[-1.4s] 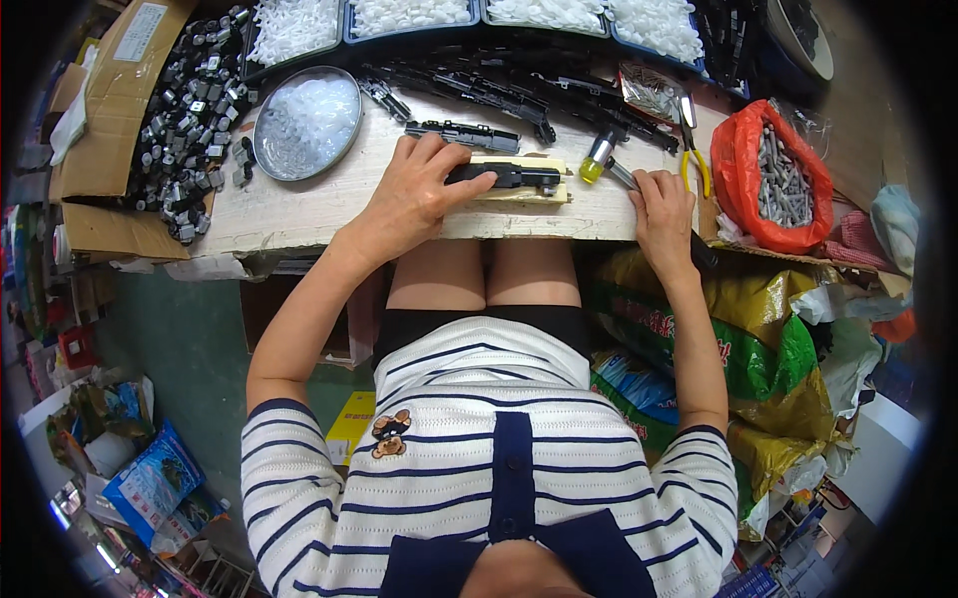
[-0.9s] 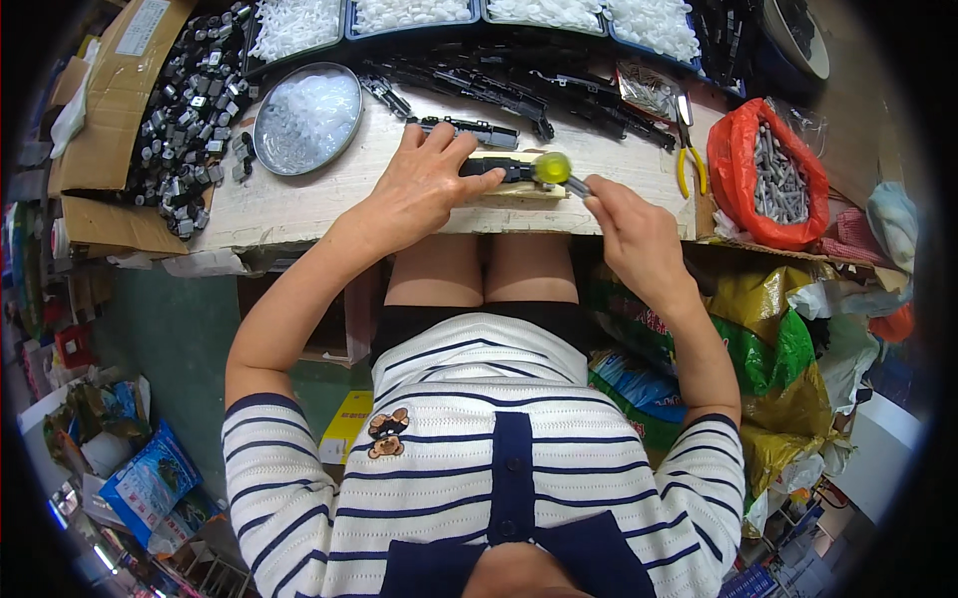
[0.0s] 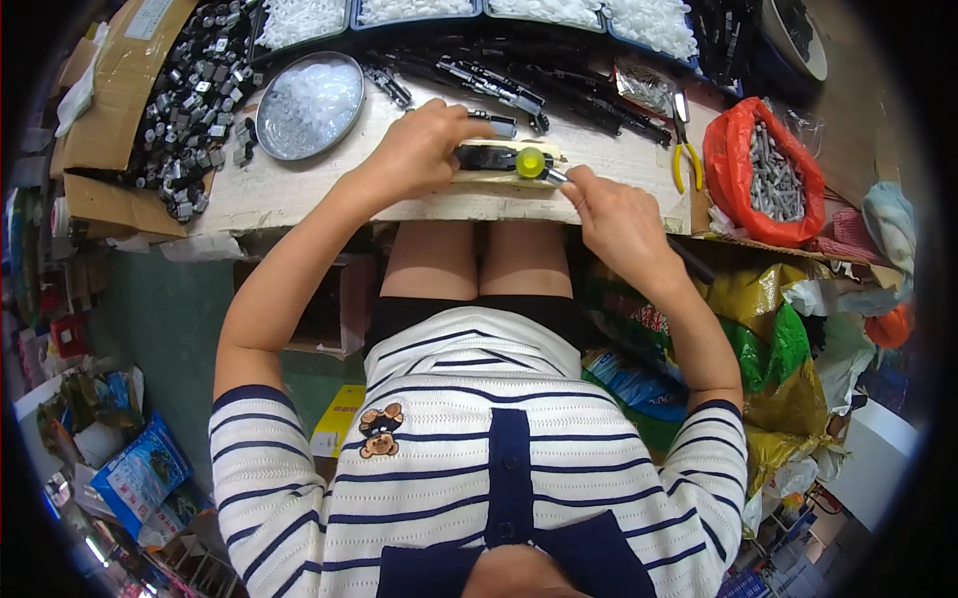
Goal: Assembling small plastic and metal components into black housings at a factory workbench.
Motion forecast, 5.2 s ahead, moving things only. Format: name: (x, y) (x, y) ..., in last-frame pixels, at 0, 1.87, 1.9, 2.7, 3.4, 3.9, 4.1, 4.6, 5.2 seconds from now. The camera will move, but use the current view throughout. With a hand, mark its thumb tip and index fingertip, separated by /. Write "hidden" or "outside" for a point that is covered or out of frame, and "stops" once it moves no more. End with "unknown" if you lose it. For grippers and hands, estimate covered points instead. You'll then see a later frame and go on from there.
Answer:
yellow-faced mallet: (606, 206) (576, 182) (578, 180) (636, 189) stops
yellow-handled pliers: (683, 147) (683, 147) (683, 147) (680, 140) (526, 204) (513, 225) (505, 226) (674, 161) (686, 160)
assembled black housing: (497, 158) (497, 158) (497, 158) (456, 131) (440, 211) (419, 251) (415, 266) (286, 276) hidden
left hand: (448, 156)/(491, 132) (425, 187)/(414, 119) (433, 185)/(424, 117) (438, 106)/(447, 77) (458, 193)/(462, 175) (451, 206)/(464, 209) (426, 215)/(452, 230) (309, 278)/(297, 266) (255, 161)/(242, 153)
right hand: (567, 195)/(581, 193) (533, 162)/(549, 162) (534, 166)/(550, 168) (673, 162)/(686, 159) (526, 230)/(536, 217) (511, 248)/(528, 230) (506, 255)/(523, 237) (662, 161)/(675, 158) (639, 126)/(644, 115)

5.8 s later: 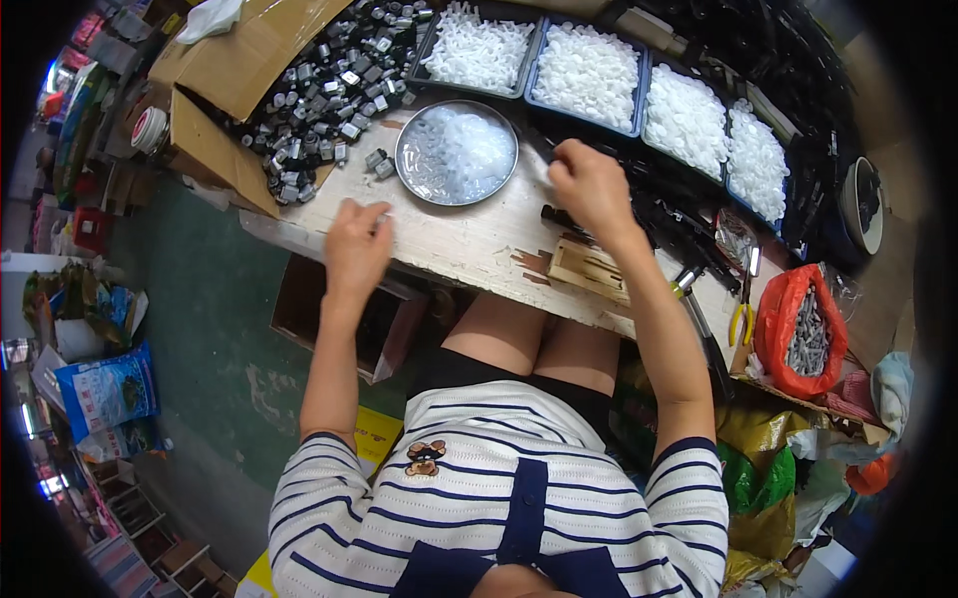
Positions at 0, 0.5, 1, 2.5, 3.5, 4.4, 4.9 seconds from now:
black housing shell: (548, 152) (621, 280) (602, 274) stops
small grey metal motor: (377, 218) (483, 198) (532, 241) (570, 263) stops
left hand: (387, 222)/(386, 208) (497, 205)/(485, 178) (534, 249)/(534, 231) (584, 123)/(574, 108) (573, 75)/(572, 70) (588, 263)/(597, 258) (585, 261)/(596, 251)
right hand: (560, 165)/(560, 159) (651, 301)/(649, 289) (599, 300)/(594, 271) (721, 254)/(722, 244) (734, 243)/(735, 235) (630, 267)/(633, 254) (614, 268)/(616, 257)

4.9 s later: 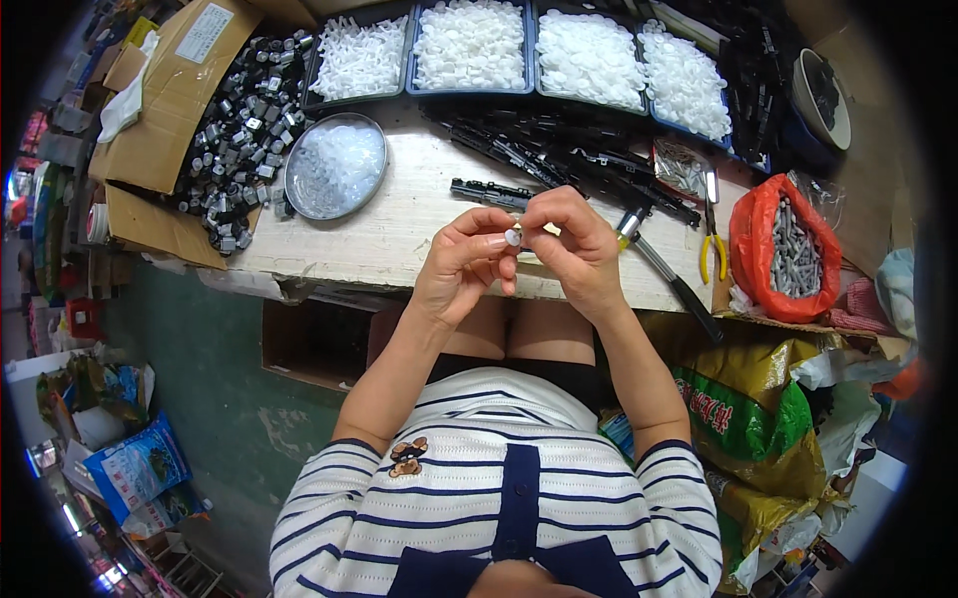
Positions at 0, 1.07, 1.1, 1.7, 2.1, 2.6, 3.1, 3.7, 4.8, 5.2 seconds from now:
white plastic gear: hidden hidden hidden hidden hidden hidden (576, 85) (551, 254) (528, 241) (519, 244)
thin metal pin: hidden hidden hidden hidden hidden hidden (679, 173) (563, 239) hidden hidden
left hand: (496, 235)/(508, 222) (502, 235)/(506, 218) (503, 236)/(508, 219) (513, 224)/(507, 212) (544, 67)/(536, 54) (542, 53)/(534, 45) (580, 85)/(580, 78) (552, 260)/(552, 252) (524, 237)/(533, 217) (518, 261)/(526, 229)
right hand: (529, 234)/(524, 222) (529, 238)/(530, 235) (527, 239)/(528, 235) (651, 182)/(648, 173) (674, 180)/(679, 169) (685, 175)/(681, 167) (696, 162)/(689, 149) (571, 222)/(564, 218) (559, 250)/(560, 243) (543, 258)/(538, 248)

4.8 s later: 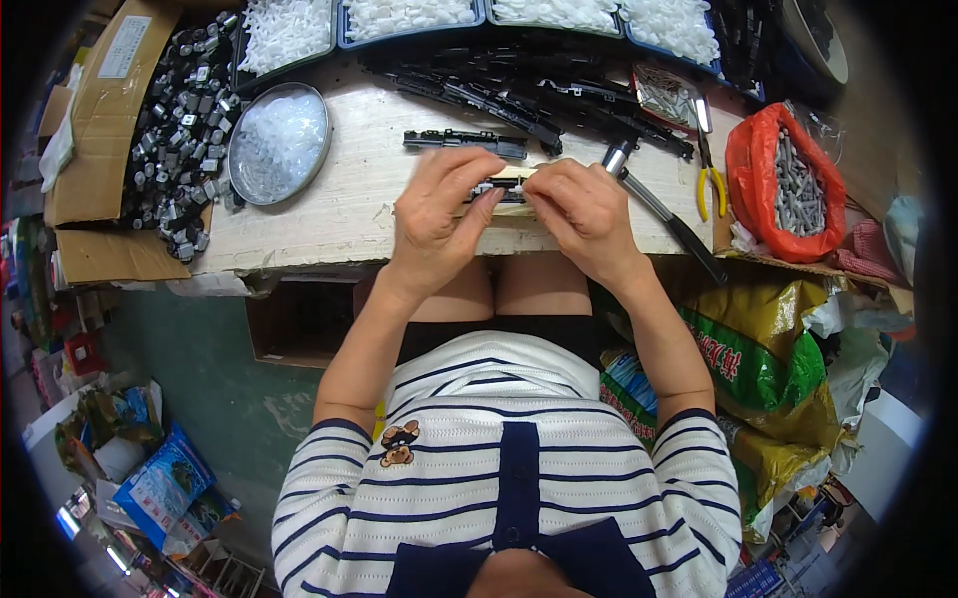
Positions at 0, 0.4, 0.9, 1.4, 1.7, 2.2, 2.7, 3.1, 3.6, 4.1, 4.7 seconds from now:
white plastic gear: (498, 191) (490, 195) (482, 198) (475, 201) (475, 201) (475, 201) (475, 201) hidden hidden hidden hidden
white plastic gear: hidden hidden hidden hidden hidden hidden outside (567, 174) (531, 203) (508, 192) (504, 189)
thin metal pin: hidden hidden hidden hidden hidden hidden hidden (586, 163) (541, 197) (514, 187) hidden
left hand: (492, 188)/(498, 164) (491, 215)/(494, 178) (547, 167)/(547, 139) (632, 11)/outside outside (631, 13)/(628, 0) (655, 3)/outside (564, 184)/(572, 163) (528, 216)/(533, 197) (508, 201)/(505, 188) (496, 201)/(494, 190)
right hand: (534, 198)/(534, 190) (517, 208)/(511, 198) (609, 148)/(608, 138) (661, 109)/(660, 105) (660, 106)/(655, 98) (660, 109)/(658, 98) (668, 108)/(666, 101) (603, 163)/(596, 156) (550, 187)/(541, 184) (530, 209)/(529, 195) (526, 195)/(529, 194)

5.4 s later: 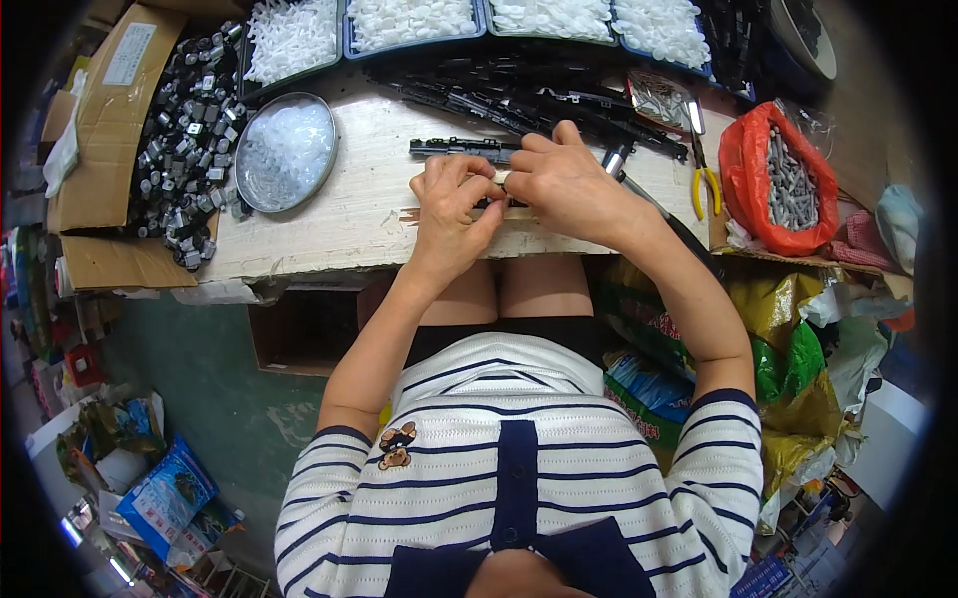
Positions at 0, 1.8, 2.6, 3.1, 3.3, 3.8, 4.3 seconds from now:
small white plastic peg: hidden (316, 8) (286, 4) (243, 159) (256, 182) (263, 156) (259, 151)
left hand: (501, 207)/(497, 199) (324, 18)/(313, 3) (284, 5)/outside (235, 162)/(236, 150) (250, 184)/(247, 177) (260, 159)/(253, 154) (262, 164)/(257, 152)
right hand: (528, 202)/(517, 194) (791, 170)/(794, 169) (791, 172)/(795, 172) (787, 161)/(790, 163) (784, 156)/(788, 156) (786, 166)/(792, 164) (659, 160)/(656, 137)

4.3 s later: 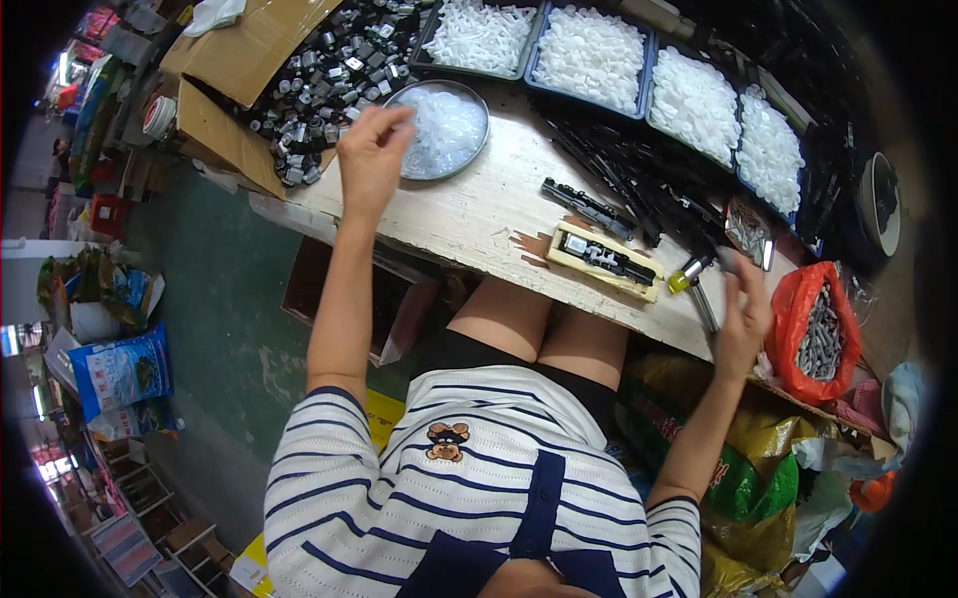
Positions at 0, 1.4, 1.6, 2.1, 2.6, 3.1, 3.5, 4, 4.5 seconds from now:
grey plastic rod: (728, 260) (656, 275) (644, 270) (634, 265) (631, 263) (633, 264) (642, 270) stops
black housing cover: hidden hidden hidden hidden hidden hidden hidden (821, 204) (768, 210)
left hand: (409, 129)/(409, 116) (588, 258)/(599, 231) (595, 269)/(605, 242) (595, 269)/(605, 240) (597, 270)/(604, 247) (599, 267)/(599, 257) (590, 268)/(591, 262) (588, 272)/(590, 266) (590, 262)/(600, 234)
right hand: (730, 276)/(734, 256) (666, 279)/(664, 277) (660, 278)/(660, 279) (653, 274)/(652, 276) (647, 272)/(649, 277) (642, 273)/(652, 276) (678, 245)/(683, 243) (813, 203)/(823, 208) (759, 225)/(767, 203)

